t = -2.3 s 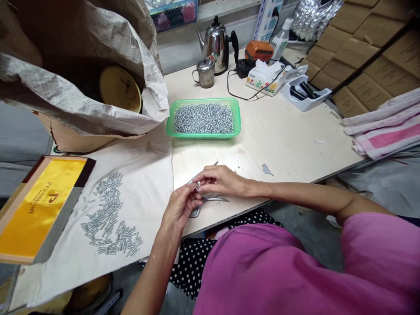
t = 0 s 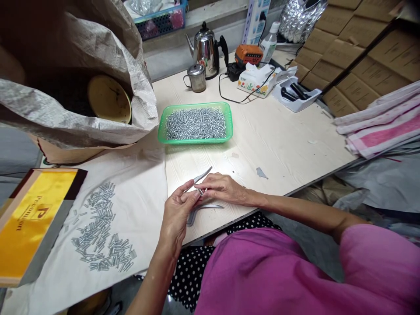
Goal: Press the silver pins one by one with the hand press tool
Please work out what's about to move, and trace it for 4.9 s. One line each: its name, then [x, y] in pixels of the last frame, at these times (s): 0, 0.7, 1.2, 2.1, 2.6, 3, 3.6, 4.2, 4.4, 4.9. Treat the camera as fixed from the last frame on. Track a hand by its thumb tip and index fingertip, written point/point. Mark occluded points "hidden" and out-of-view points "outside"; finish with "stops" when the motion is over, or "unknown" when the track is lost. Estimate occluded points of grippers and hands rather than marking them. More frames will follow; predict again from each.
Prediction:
silver hand press pliers: [198, 205] [198, 205] [198, 205] [198, 205] [195, 201] [194, 200] [195, 202] [197, 204] [197, 204] [207, 198]
small bunch of silver pins: [199, 192] [202, 193] [192, 203] hidden hidden hidden hidden hidden hidden hidden
left hand: [203, 191]/[193, 181] [205, 193]/[195, 182] [197, 204]/[188, 198] [168, 220]/[173, 217] [189, 217]/[185, 218] [193, 216]/[187, 219] [196, 219]/[188, 225] [195, 221]/[189, 228] [186, 219]/[184, 223] [209, 206]/[208, 189]
right hand: [203, 195]/[193, 189] [204, 201]/[194, 190] [200, 199]/[194, 192] [200, 195]/[199, 187] [212, 198]/[215, 201] [212, 199]/[214, 201] [210, 200]/[202, 174] [217, 206]/[204, 183] [218, 203]/[204, 186] [216, 202]/[212, 186]

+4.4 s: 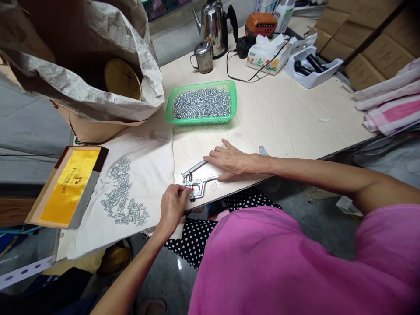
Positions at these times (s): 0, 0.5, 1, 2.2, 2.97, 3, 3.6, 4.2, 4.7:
silver hand press pliers: [200, 179] [209, 174] [209, 174] [199, 184] [194, 180] [195, 180] [200, 183] stops
left hand: [189, 188]/[188, 192] [211, 179]/[209, 164] [210, 175]/[208, 176] [185, 195]/[183, 202] [225, 194]/[217, 176] [227, 194]/[218, 175] [131, 186]/[132, 184] [128, 189]/[132, 188] [185, 193]/[183, 195]
right hand: [219, 177]/[206, 162] [217, 177]/[214, 162] [214, 171]/[215, 171] [213, 177]/[211, 182] [204, 158]/[203, 161] [203, 157]/[203, 160] [205, 156]/[204, 161] stops

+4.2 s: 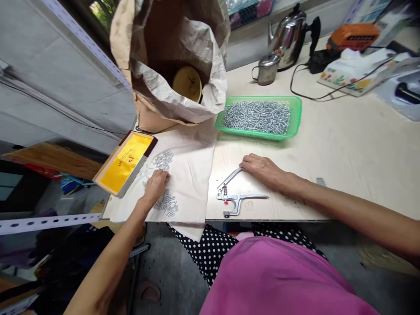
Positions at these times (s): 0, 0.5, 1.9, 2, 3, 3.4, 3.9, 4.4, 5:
silver hand press pliers: [235, 195] [235, 195] [238, 195] [238, 195] [242, 198] [251, 194] [244, 189] [233, 187] [229, 198]
small silver pin: hidden [220, 198] [229, 207] [229, 207] [229, 208] hidden hidden hidden hidden
left hand: [168, 177]/[170, 178] [222, 201]/[217, 201] [237, 210]/[227, 212] [238, 211]/[227, 213] [235, 209]/[226, 215] [247, 204]/[251, 184] [242, 191]/[240, 185] [257, 219]/[254, 195] [268, 234]/[268, 216]
right hand: [245, 167]/[245, 173] [246, 166]/[246, 172] [249, 167]/[249, 173] [249, 167]/[249, 173] [256, 203]/[258, 183] [254, 206]/[257, 188] [248, 188]/[248, 188] [251, 178]/[246, 170] [224, 202]/[226, 203]

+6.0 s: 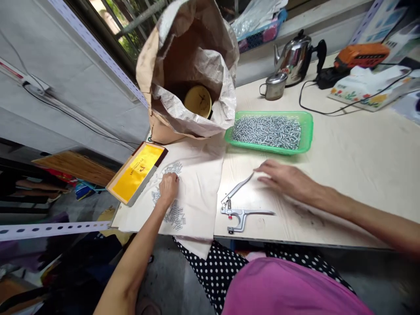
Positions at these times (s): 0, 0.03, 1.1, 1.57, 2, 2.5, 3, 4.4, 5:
left hand: [176, 178]/[177, 179] [176, 178]/[178, 179] [223, 218]/[225, 220] [240, 221]/[231, 222] [242, 224]/[231, 227] [242, 225]/[232, 228] [242, 216]/[238, 206] [276, 240]/[267, 214] [172, 188]/[176, 185]
right hand: [260, 175]/[254, 171] [259, 183]/[253, 180] [260, 209]/[259, 214] [260, 209]/[259, 213] [256, 214]/[257, 211] [257, 217]/[241, 184] [258, 214]/[246, 193] [238, 198]/[235, 196] [215, 217]/[216, 218]

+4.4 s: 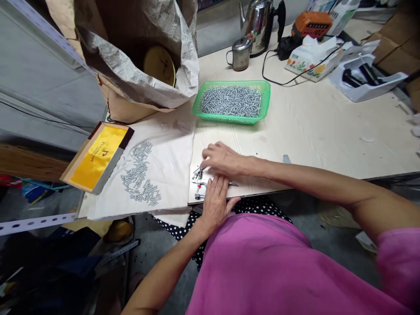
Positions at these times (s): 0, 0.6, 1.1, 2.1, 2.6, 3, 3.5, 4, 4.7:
silver hand press pliers: [203, 181] [206, 182] [206, 182] [211, 176] [213, 178] [211, 178] [212, 176] [222, 173] [211, 174]
left hand: [238, 197]/[231, 178] [141, 169]/[146, 166] [147, 161]/[148, 166] [209, 183]/[204, 192] [210, 188]/[203, 197] [211, 188]/[204, 197] [211, 181]/[208, 177] [223, 179]/[222, 166] [239, 197]/[237, 176]
right hand: [207, 169]/[205, 168] [185, 187]/[187, 189] [222, 157]/[219, 157] [225, 173]/[226, 176] [221, 174]/[219, 157] [223, 179]/[211, 154] [223, 176]/[223, 166] [228, 176]/[228, 168] [224, 153]/[225, 153]

